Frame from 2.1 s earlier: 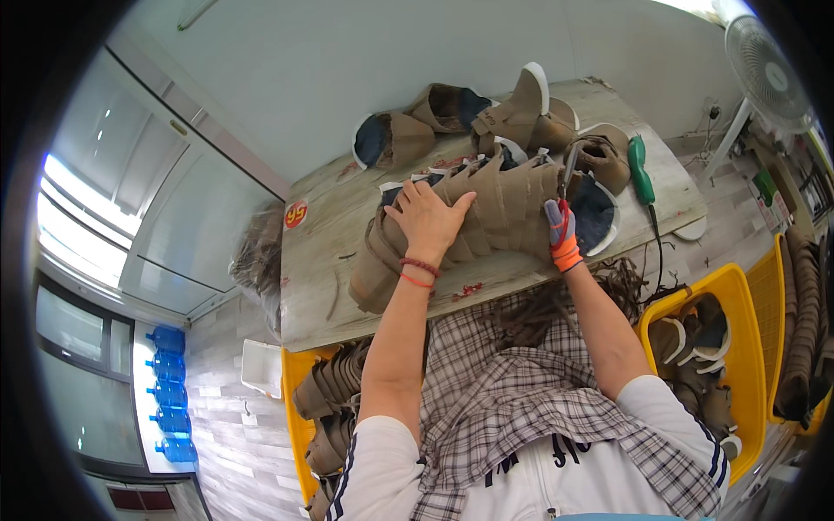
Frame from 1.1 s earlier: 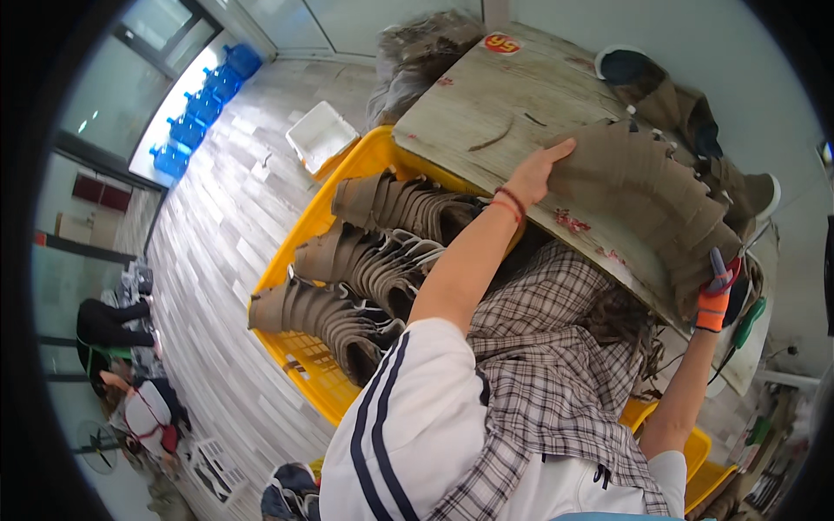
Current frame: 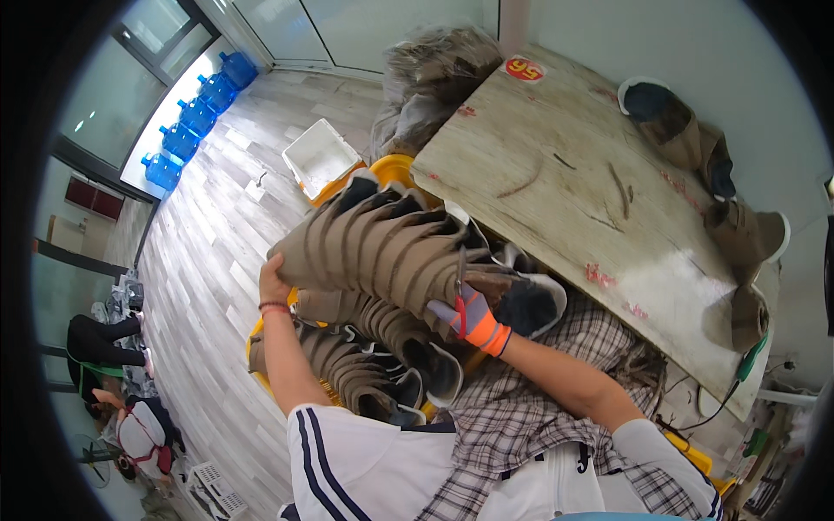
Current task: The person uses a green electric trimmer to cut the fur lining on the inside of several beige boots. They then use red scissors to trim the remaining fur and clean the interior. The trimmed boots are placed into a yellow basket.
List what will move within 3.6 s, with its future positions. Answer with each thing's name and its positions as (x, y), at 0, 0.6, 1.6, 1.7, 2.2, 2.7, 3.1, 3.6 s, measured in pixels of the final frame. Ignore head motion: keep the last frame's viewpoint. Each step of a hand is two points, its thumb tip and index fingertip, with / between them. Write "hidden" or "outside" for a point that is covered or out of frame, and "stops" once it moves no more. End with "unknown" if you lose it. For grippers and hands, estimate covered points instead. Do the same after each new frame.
nested stack of beige boot uppers: (404, 258) (416, 225) (501, 285) (501, 285) (501, 285) (501, 285) (501, 285) hidden
red scissors: (461, 297) (472, 264) (690, 393) (683, 391) (627, 397) (659, 348) (703, 400) (724, 380)
left hand: (278, 255)/(289, 243) (324, 193)/(316, 199) (469, 335)/(475, 337) (516, 350)/(517, 355) (466, 257)/(460, 250) (574, 386)/(592, 357) (729, 323)/(756, 314) (754, 289)/(767, 280)
right hand: (432, 308)/(439, 284) (448, 268)/(456, 253) (695, 383)/(680, 367) (688, 384)/(673, 370) (618, 377)/(606, 386) (651, 350)/(633, 352) (698, 390)/(688, 376) (717, 380)/(708, 385)

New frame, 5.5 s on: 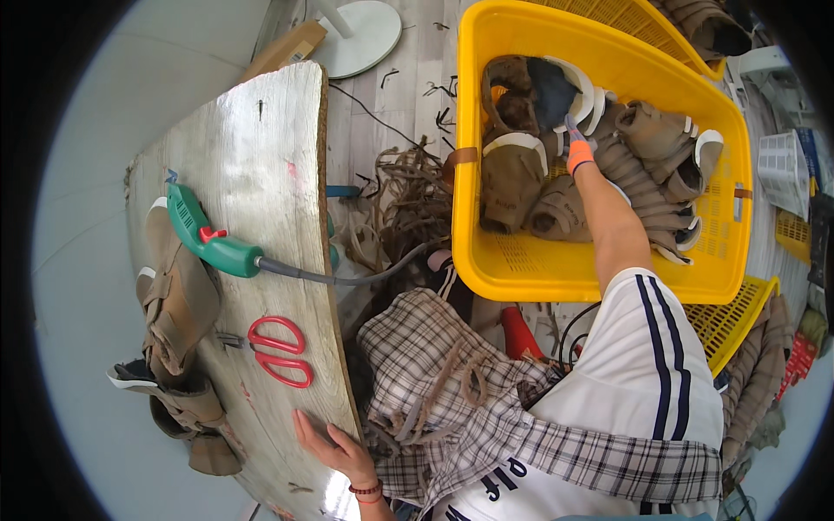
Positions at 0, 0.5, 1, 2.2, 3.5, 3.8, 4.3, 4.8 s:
bunch of beige fur-lined boot uppers: (532, 117) (530, 119) (522, 127) (520, 243) (227, 438) stops
beige boot upper with navy toe lining: hidden hidden hidden hidden (312, 482) (312, 505) stops
left hand: (327, 427)/(301, 414) (327, 430)/(302, 415) (330, 428)/(306, 412) (333, 416)/(307, 419) (341, 493)/(338, 482) (334, 511)/(333, 500) (333, 510)/(338, 501) (337, 511)/(331, 504)
right hand: (567, 114)/(584, 137) (561, 98)/(571, 107) (533, 125)/(552, 139) (694, 75)/(652, 47) (563, 182)/(561, 162) (546, 227)/(570, 213) (569, 243)/(577, 212) (576, 229)/(586, 216)

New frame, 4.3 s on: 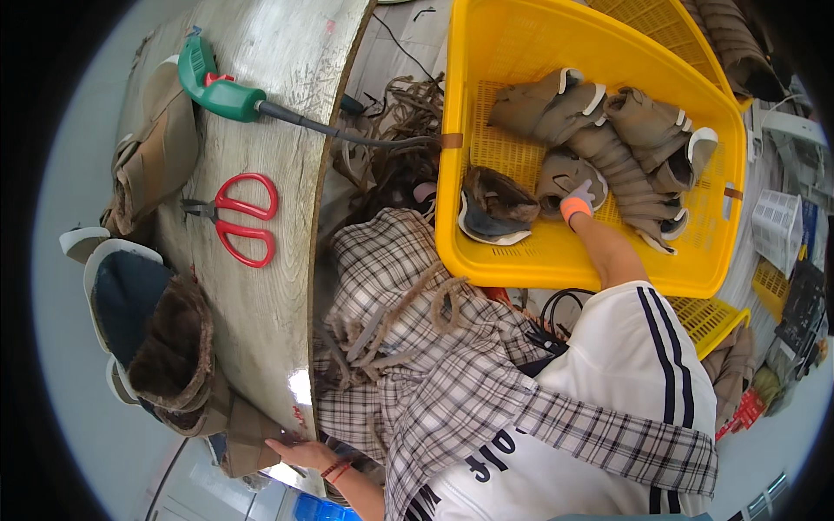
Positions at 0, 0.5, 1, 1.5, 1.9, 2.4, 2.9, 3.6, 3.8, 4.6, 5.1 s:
green electric trimmer: (214, 86) (214, 86) (214, 86) (214, 86) (214, 86) (214, 86) (214, 86) outside outside outside (306, 146)
beige boot upper with navy toe lining: (245, 439) (246, 440) (243, 421) (241, 400) (249, 412) (249, 417) (246, 397) (247, 395) (250, 384) (231, 392) (228, 392)
beige fur-lined boot upper: (568, 182) (570, 181) (629, 121) (155, 302) (180, 326) stops
beige fur-lined boot upper: (495, 206) (495, 206) (495, 206) (495, 206) (495, 206) (503, 174) (622, 99) (112, 368) stops
left hand: (270, 443)/(276, 433) (274, 444)/(268, 436) (272, 422)/(291, 421) (271, 404)/(271, 395) (272, 428)/(273, 409) (273, 429)/(278, 412) (280, 417)/(273, 403) (283, 416)/(277, 407) (288, 398)/(289, 390) (324, 379)/(301, 378) (248, 405)/(243, 394)
right hand: (561, 208)/(576, 182) (572, 197)/(583, 188) (669, 140)/(669, 118) (259, 183)/(225, 142) (500, 69)/(488, 54) (494, 184)/(492, 177) (627, 48)/(609, 20) (283, 4)/outside outside outside (295, 189)/(286, 140)

